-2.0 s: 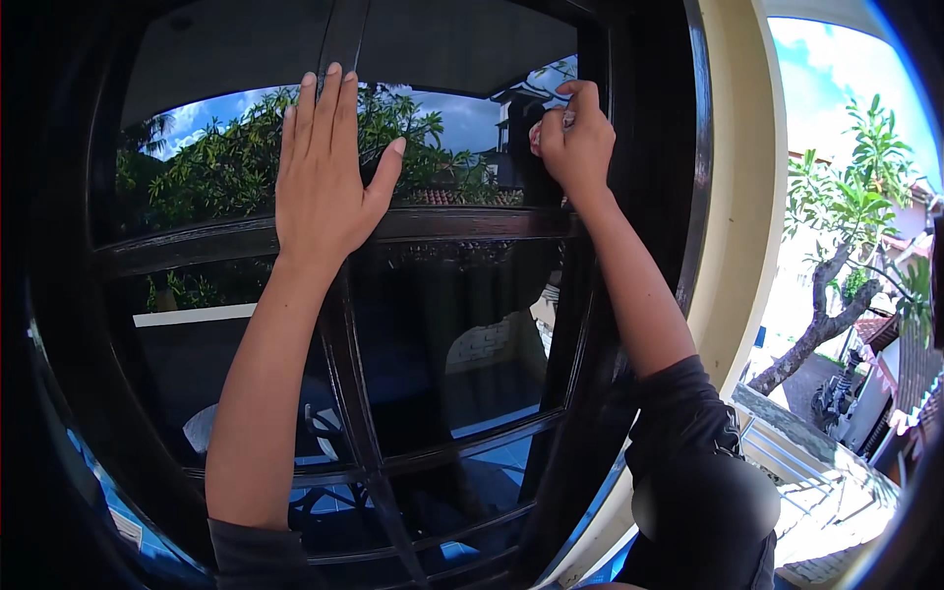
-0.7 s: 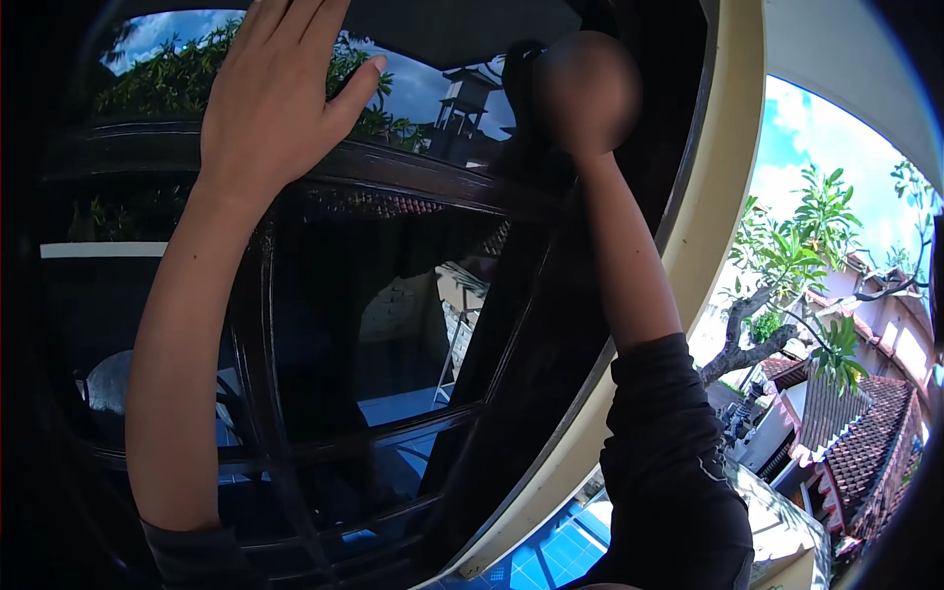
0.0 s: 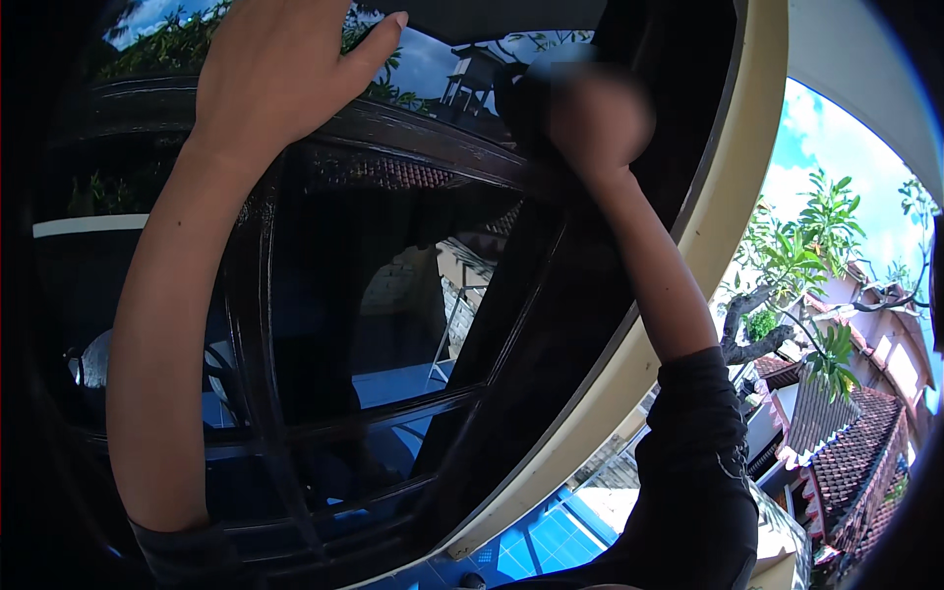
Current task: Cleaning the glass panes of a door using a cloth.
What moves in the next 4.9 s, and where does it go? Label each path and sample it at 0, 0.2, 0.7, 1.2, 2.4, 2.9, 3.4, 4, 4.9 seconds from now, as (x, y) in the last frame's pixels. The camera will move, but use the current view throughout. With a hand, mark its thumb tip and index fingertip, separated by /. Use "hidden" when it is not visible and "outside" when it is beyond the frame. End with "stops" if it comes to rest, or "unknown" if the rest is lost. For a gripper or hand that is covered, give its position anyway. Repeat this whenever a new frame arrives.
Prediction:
red and white checked cloth: hidden hidden (573, 120) (585, 70) (572, 100) (608, 132) (639, 163) (563, 128) (547, 108)
left hand: (371, 39)/outside (376, 37)/outside (385, 12)/(353, 12) (349, 25)/outside (353, 11)/outside (369, 24)/outside (359, 8)/outside (356, 14)/outside (328, 24)/(323, 12)
right hand: (586, 90)/(573, 64) (600, 74)/(594, 51) (584, 102)/(590, 74) (584, 64)/(598, 47) (572, 108)/(583, 101) (568, 116)/(576, 109) (576, 144)/(574, 135) (553, 126)/(555, 122) (539, 118)/(539, 113)

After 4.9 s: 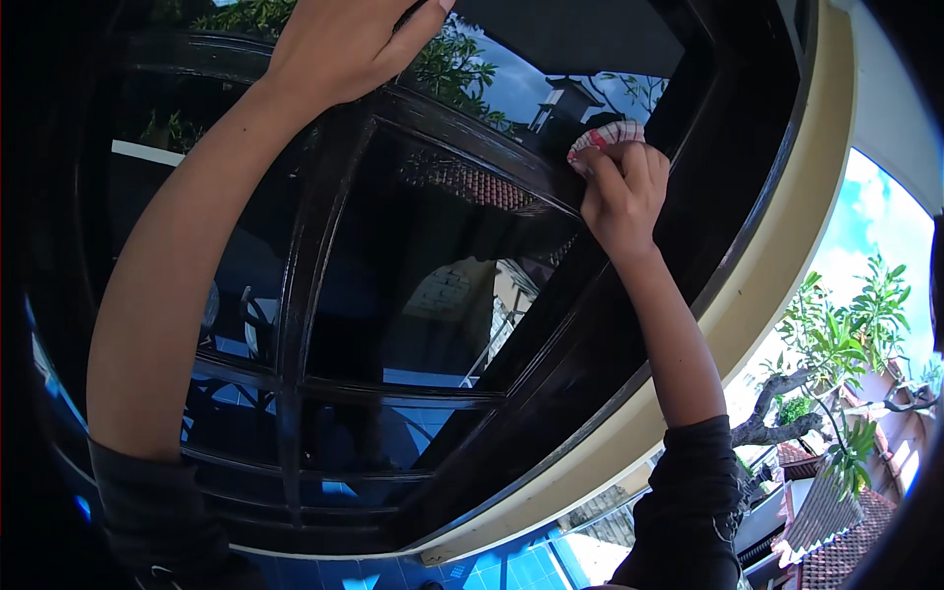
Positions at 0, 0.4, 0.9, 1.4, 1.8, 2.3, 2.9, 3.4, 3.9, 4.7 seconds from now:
red and white checked cloth: (602, 143) (578, 134) (618, 139) (618, 121) (586, 114) (588, 95) (563, 105) (547, 137) (594, 144) hidden
left hand: (411, 37)/(409, 25) (410, 26)/(413, 2) (422, 15)/outside (417, 15)/outside (415, 15)/outside (409, 11)/outside (407, 33)/(413, 13) (390, 68)/(379, 49) unknown
right hand: (594, 151)/(593, 146) (572, 140)/(567, 129) (600, 149)/(602, 142) (606, 132)/(604, 122) (579, 118)/(579, 112) (573, 112)/(570, 100) (570, 112)/(569, 101) (558, 132)/(560, 124) (582, 132)/(591, 130) (587, 70)/(598, 84)

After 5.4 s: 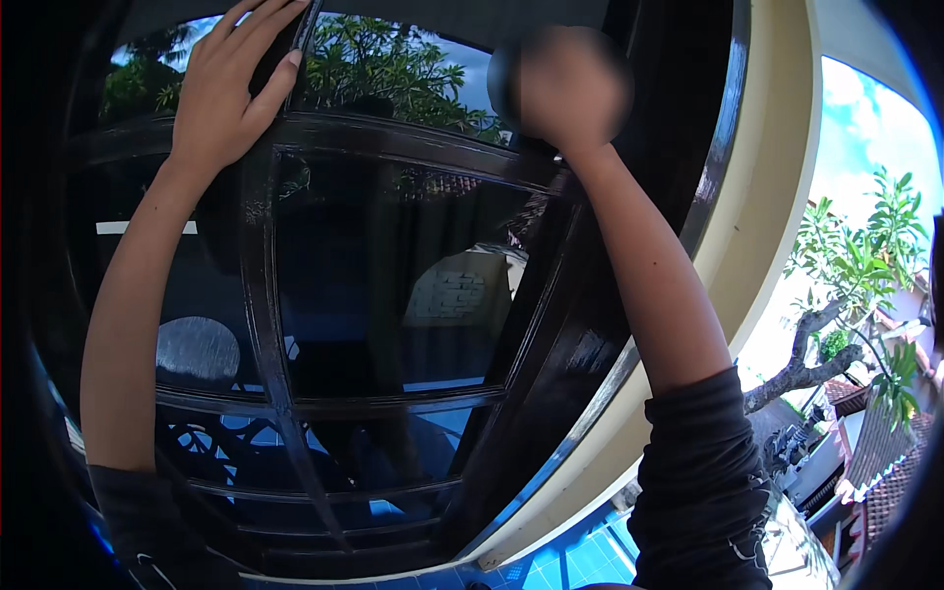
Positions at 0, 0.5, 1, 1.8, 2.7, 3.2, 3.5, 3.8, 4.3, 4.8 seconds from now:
left hand: (273, 66)/(288, 13) (301, 56)/(305, 2) (308, 44)/(312, 3) (290, 73)/(301, 11) (366, 54)/(322, 47) outside unknown
right hand: (533, 65)/(543, 65) outside outside (575, 54)/(587, 62) (589, 6)/(607, 16) (580, 23)/(595, 38) (541, 100)/(551, 105) outside/(583, 1) outside (498, 93)/(512, 96)

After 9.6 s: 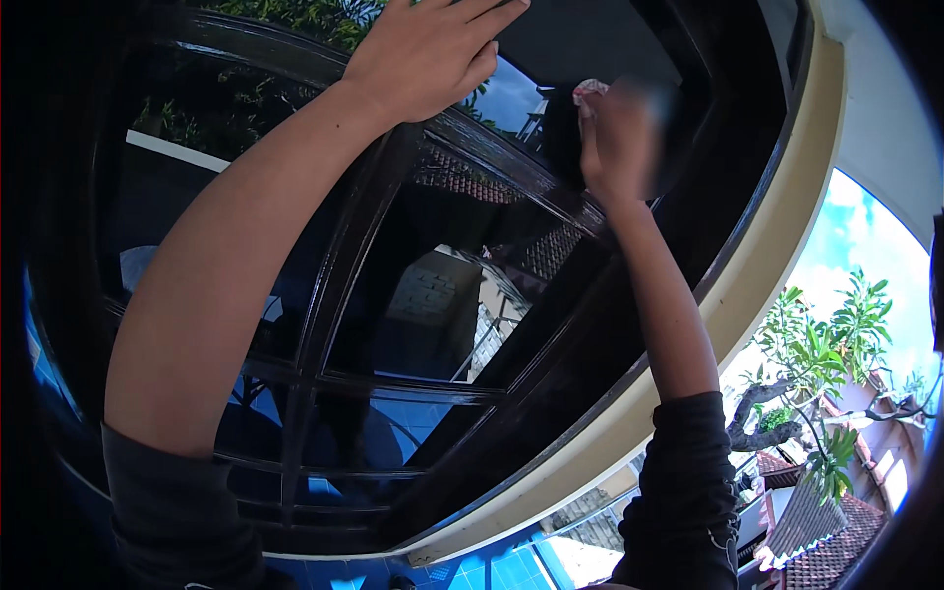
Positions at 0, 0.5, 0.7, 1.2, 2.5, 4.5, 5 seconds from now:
red and white checked cloth: (590, 94) (540, 115) (542, 110) (548, 97) (542, 121) (627, 108) (537, 102)
left hand: (500, 42)/outside (513, 41)/outside (520, 41)/outside (514, 105)/(556, 62) (509, 100)/(556, 89) (575, 118)/(586, 90) (495, 100)/(523, 71)
right hand: (592, 122)/(588, 107) (551, 110)/(552, 111) (609, 68)/(605, 67) (531, 86)/(544, 54) (593, 174)/(599, 161) unknown

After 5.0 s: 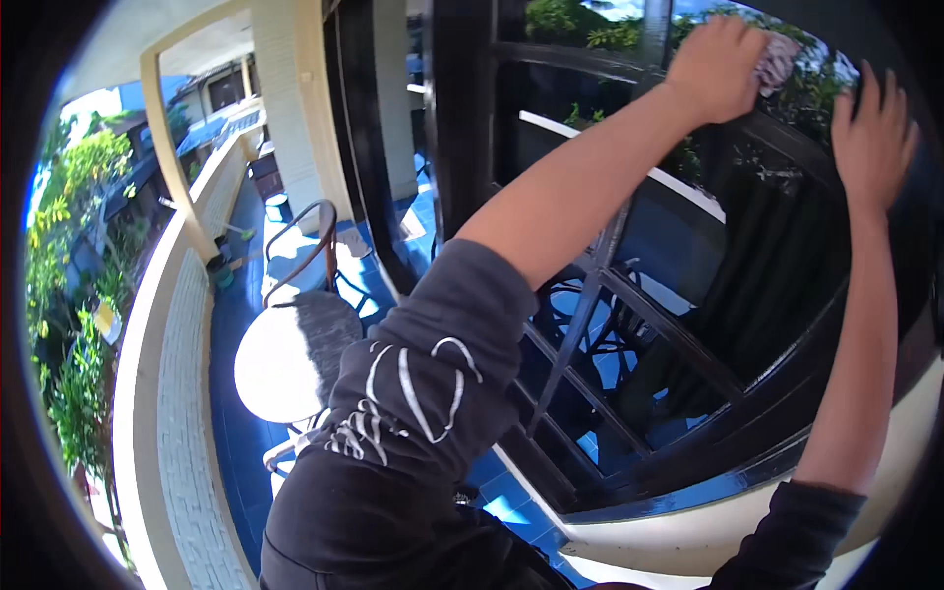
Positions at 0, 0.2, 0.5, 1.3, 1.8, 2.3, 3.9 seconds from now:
red and white checked cloth: (774, 62) outside (733, 33) outside outside (803, 71) outside
left hand: (740, 67)/(743, 35) (700, 19)/outside (718, 49)/(723, 13) (741, 10)/outside outside (783, 77)/(798, 58) outside
right hand: (854, 88)/(864, 58) (847, 89)/(864, 61) (843, 87)/(864, 61) (847, 85)/(870, 61) (864, 105)/(879, 75) (866, 104)/(880, 74) unknown

